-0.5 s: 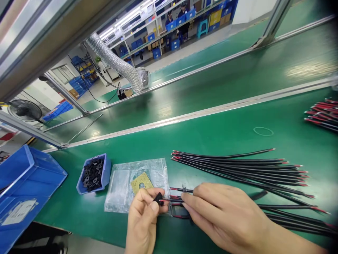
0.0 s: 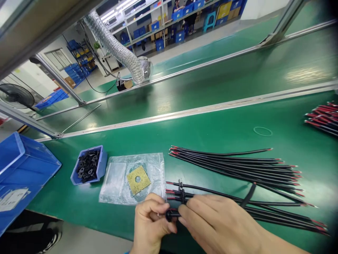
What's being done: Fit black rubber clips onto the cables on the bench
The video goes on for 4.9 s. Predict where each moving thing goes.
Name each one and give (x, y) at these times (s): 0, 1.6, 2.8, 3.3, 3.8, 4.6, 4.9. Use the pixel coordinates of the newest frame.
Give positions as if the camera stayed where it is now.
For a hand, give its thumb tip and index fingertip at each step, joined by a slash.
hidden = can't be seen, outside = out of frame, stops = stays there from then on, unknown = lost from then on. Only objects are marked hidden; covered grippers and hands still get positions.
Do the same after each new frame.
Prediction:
black cable with red wire ends: (219, 215) (216, 220) (227, 182) (232, 185) stops
black rubber clip: (170, 214) (176, 214) (181, 176) (181, 179) stops
black cable with red wire ends: hidden hidden hidden (225, 165) (229, 168) (231, 186) (227, 187)
black rubber clip: hidden hidden hidden hidden (129, 184) (142, 174) (145, 177)
left hand: (178, 227)/(166, 212) (174, 217)/(176, 212) (88, 162)/(87, 162) unknown
right hand: (195, 217)/(186, 226) (187, 213)/(183, 223) (201, 178)/(191, 181) (197, 161)/(196, 163) (196, 164)/(195, 166) (190, 178)/(187, 182) (188, 181)/(185, 184)

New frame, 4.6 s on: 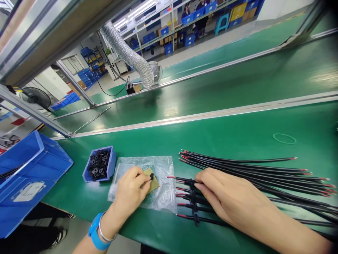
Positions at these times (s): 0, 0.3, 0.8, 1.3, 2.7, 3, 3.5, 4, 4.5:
black cable with red wire ends: (248, 194) (244, 195) (231, 206) (237, 214) (251, 197) (251, 198) (251, 198) hidden hidden
black rubber clip: (152, 176) (154, 179) (161, 193) (177, 206) (196, 188) (195, 189) (194, 187) (194, 187) hidden
black cable with red wire ends: hidden hidden hidden hidden hidden hidden (250, 182) (249, 181) (249, 194)
black rubber clip: hidden hidden hidden hidden hidden hidden hidden (146, 179) (154, 185)
left hand: (148, 179)/(151, 182) (152, 180)/(152, 186) (156, 191)/(157, 200) (184, 218)/(171, 199) (98, 163)/(95, 157) (97, 161)/(95, 160) (96, 159)/(91, 153) (142, 177)/(142, 174) (154, 180)/(160, 173)
right hand: (202, 183)/(199, 187) (201, 186)/(197, 188) (199, 200)/(189, 199) (203, 211)/(194, 216) (207, 187)/(206, 194) (203, 186)/(202, 189) (212, 170)/(211, 174) (210, 170)/(205, 173) (203, 183)/(196, 183)

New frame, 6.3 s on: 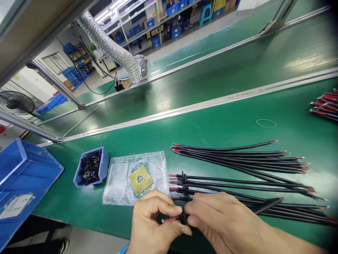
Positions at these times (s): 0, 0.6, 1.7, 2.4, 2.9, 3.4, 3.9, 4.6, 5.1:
black cable with red wire ends: (227, 217) (224, 211) (236, 176) (238, 181) hidden hidden hidden hidden hidden
black rubber clip: (183, 218) (183, 211) (185, 171) stops
black cable with red wire ends: hidden hidden hidden hidden (243, 159) (247, 154) (246, 180) (232, 191) (231, 205)
black rubber clip: hidden hidden hidden hidden (69, 161) (140, 176) (151, 178) (162, 190) (175, 204)
right hand: (196, 213)/(197, 232) (197, 210)/(195, 226) (196, 168)/(195, 173) (200, 159)/(198, 160) (207, 153)/(202, 156) (215, 149)/(202, 150) (198, 174)/(190, 173) (197, 197)/(188, 194) (205, 212)/(195, 216)

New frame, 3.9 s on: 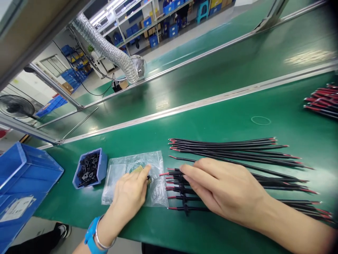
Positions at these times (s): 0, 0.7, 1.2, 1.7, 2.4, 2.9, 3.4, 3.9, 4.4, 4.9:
black cable with red wire ends: (235, 178) (222, 189) (221, 202) (223, 205) (225, 209) (237, 171) hidden hidden hidden hidden
black rubber clip: (148, 179) (158, 190) (169, 203) (180, 220) (181, 206) (182, 166) (180, 170) hidden hidden hidden
black cable with red wire ends: hidden hidden hidden hidden hidden hidden (234, 165) (233, 165) (217, 165) (230, 173)
black rubber clip: hidden hidden hidden hidden hidden hidden hidden hidden (88, 168) (143, 179)
left hand: (144, 180)/(150, 167) (155, 192)/(150, 181) (177, 216)/(166, 200) (193, 234)/(182, 218) (192, 219)/(181, 200) (90, 165)/(89, 161) (87, 164)/(88, 162) (85, 164)/(87, 162) (88, 169)/(89, 162) (140, 181)/(143, 181)
right hand: (191, 173)/(183, 172) (190, 196)/(182, 193) (195, 210)/(188, 215) unknown

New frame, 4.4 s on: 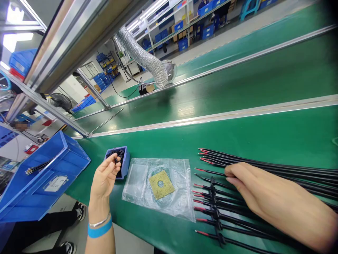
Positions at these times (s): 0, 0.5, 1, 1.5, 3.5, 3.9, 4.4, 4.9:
black cable with red wire ends: (275, 189) (298, 203) (286, 212) (274, 214) outside outside (319, 211) (298, 213)
black rubber clip: (116, 160) (168, 183) (171, 185) (183, 198) (226, 239) (225, 227) (230, 183) (214, 186)
left hand: (117, 162)/(117, 156) (164, 185)/(168, 185) (167, 185)/(170, 190) (182, 194)/(178, 201) (242, 249)/(236, 232) (228, 235)/(230, 216) (146, 175)/(142, 163) (120, 155)/(120, 155)
right hand: (233, 177)/(231, 180) (234, 179)/(230, 185) (226, 201)/(214, 201) (233, 212)/(216, 207) (251, 244)/outside (243, 228)/(238, 244) (241, 188)/(235, 189) (236, 187)/(221, 188)

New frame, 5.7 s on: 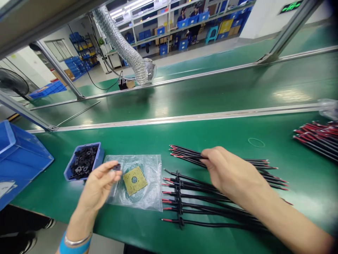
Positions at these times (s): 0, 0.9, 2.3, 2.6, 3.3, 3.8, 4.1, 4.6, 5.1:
black cable with red wire ends: (230, 164) (228, 193) (221, 224) (218, 227) (231, 217) (234, 192) (231, 190) hidden hidden
black rubber clip: (117, 167) (142, 180) (177, 218) (179, 224) (178, 204) (181, 177) (178, 176) hidden hidden
black rubber clip: hidden hidden hidden hidden hidden hidden hidden (73, 156) (129, 171)
left hand: (117, 170)/(115, 163) (139, 180)/(141, 186) (180, 226)/(177, 213) (188, 229)/(183, 218) (175, 210)/(176, 196) unknown
right hand: (203, 160)/(199, 162) (189, 187)/(181, 186) (199, 222)/(186, 227) (193, 220)/(187, 234) (191, 207)/(189, 217) (195, 177)/(190, 181) (196, 171)/(190, 172) (199, 158)/(196, 160) (199, 156)/(201, 162)

